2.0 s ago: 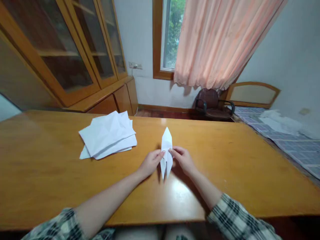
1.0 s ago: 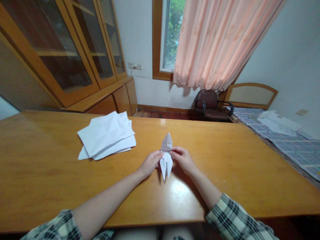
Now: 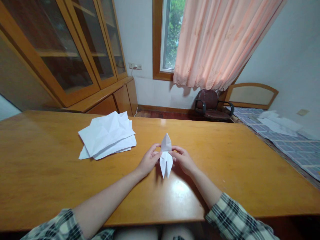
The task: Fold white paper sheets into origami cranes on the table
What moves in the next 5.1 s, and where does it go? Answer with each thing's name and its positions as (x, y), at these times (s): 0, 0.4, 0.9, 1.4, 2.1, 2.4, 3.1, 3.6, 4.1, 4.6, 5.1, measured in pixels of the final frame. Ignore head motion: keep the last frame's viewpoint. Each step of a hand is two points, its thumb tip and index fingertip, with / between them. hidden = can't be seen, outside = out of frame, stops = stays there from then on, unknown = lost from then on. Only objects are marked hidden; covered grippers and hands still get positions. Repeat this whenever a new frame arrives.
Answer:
white folded paper crane: (166, 155) (166, 160) (166, 161) (167, 162) (167, 165) (166, 168) (167, 142) (162, 145) (166, 152) (166, 157) (165, 158)
left hand: (164, 153)/(163, 149) (164, 152)/(162, 151) (163, 154)/(161, 154) (166, 154)/(162, 152) (165, 153)/(162, 161) (165, 154)/(160, 164) (168, 158)/(168, 145) (163, 152)/(162, 147) (164, 157)/(162, 143) (162, 152)/(163, 151) (161, 151)/(162, 151)
right hand: (170, 153)/(168, 150) (170, 153)/(169, 152) (171, 153)/(169, 155) (173, 151)/(168, 152) (168, 151)/(171, 157) (166, 154)/(168, 161) (175, 146)/(174, 147) (167, 156)/(171, 146) (173, 151)/(171, 151) stops

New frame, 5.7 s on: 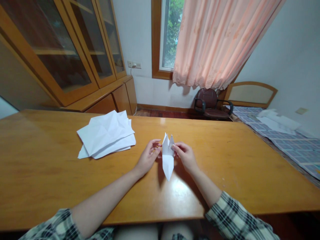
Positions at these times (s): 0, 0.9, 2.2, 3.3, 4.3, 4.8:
white folded paper crane: (168, 156) (163, 144) (165, 144) (164, 156) (165, 146) (166, 147)
left hand: (159, 149)/(160, 142) (162, 149)/(158, 143) (163, 150)/(164, 151) (161, 154)/(162, 151) (166, 154)/(165, 155) (168, 157)/(168, 156)
right hand: (173, 146)/(171, 148) (166, 153)/(167, 152) (168, 151)/(166, 149) (170, 155)/(167, 150) (168, 152)/(168, 147) (169, 149)/(169, 150)

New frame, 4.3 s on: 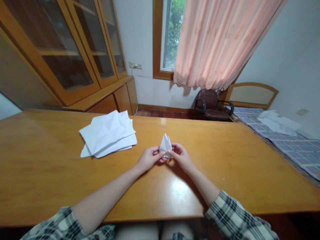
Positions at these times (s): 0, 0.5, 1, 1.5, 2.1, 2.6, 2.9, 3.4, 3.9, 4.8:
left hand: (167, 153)/(166, 154) (169, 156)/(168, 156) (168, 155)/(167, 156) (166, 153)/(167, 153) (166, 151)/(167, 149) (165, 153)/(167, 153) (166, 152)/(170, 152) (165, 151)/(170, 152) (165, 150)/(167, 154) (164, 149)/(161, 143)
right hand: (168, 152)/(168, 147) (170, 149)/(170, 149) (171, 149)/(171, 146) (172, 152)/(169, 154) (171, 154)/(167, 156) (169, 147)/(167, 150) (168, 149)/(167, 150) (169, 149)/(169, 151) (167, 150)/(167, 151) (170, 147)/(170, 149)

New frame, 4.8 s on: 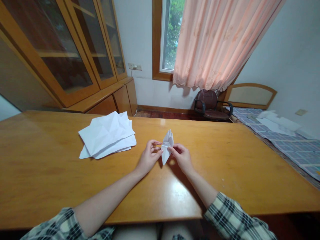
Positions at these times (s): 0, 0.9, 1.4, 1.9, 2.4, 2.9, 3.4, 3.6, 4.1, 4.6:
left hand: (163, 150)/(160, 144) (162, 149)/(161, 147) (165, 152)/(165, 153) (165, 151)/(168, 152) (164, 151)/(167, 148) (162, 151)/(166, 149) (162, 148)/(164, 149) (162, 149)/(166, 148) (164, 150)/(162, 154) (165, 152)/(163, 155)
right hand: (169, 147)/(170, 149) (169, 149)/(166, 147) (170, 149)/(171, 145) (173, 152)/(168, 153) (171, 153)/(167, 155) (170, 154)/(166, 156) (171, 150)/(170, 147) (167, 151)/(167, 150) (167, 150)/(168, 155) (166, 151)/(166, 154)

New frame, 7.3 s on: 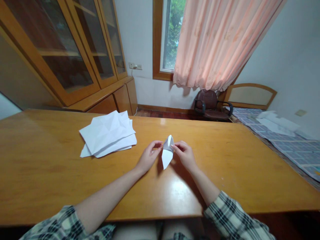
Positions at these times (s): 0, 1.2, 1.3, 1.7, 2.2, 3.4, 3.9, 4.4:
white folded paper crane: (167, 151) (168, 159) (168, 160) (169, 160) (170, 161) (169, 158) (171, 159) (173, 157)
left hand: (161, 148)/(163, 144) (165, 149)/(165, 148) (164, 149)/(165, 149) (164, 150)/(163, 148) (161, 151)/(164, 150) (162, 151)/(165, 151) (165, 152)/(166, 152) (167, 154)/(167, 153)
right hand: (172, 146)/(171, 148) (166, 153)/(164, 157) (166, 153)/(164, 157) (165, 154)/(163, 157) (165, 154)/(165, 157) (167, 150)/(164, 151) (167, 149)/(165, 151) (170, 148)/(168, 151)

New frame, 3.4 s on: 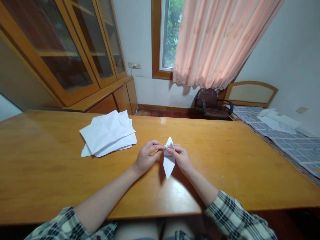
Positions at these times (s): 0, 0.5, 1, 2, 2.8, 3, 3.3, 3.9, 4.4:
white folded paper crane: (169, 157) (171, 158) (173, 156) (167, 153) (165, 155) (173, 144) (189, 133) (184, 134) (184, 134)
left hand: (162, 150)/(165, 150) (164, 151)/(166, 151) (167, 153)/(167, 152) (163, 148)/(162, 149) (160, 145)/(162, 147) (157, 143)/(161, 140) (154, 141)/(158, 140) (154, 142)/(157, 140) (131, 136)/(132, 127)
right hand: (167, 149)/(164, 150) (167, 148)/(165, 150) (169, 147)/(168, 150) (167, 150)/(165, 150) (166, 153)/(165, 154) (174, 143)/(173, 144) (189, 134)/(189, 134) (184, 136)/(186, 131) (192, 131)/(198, 127)

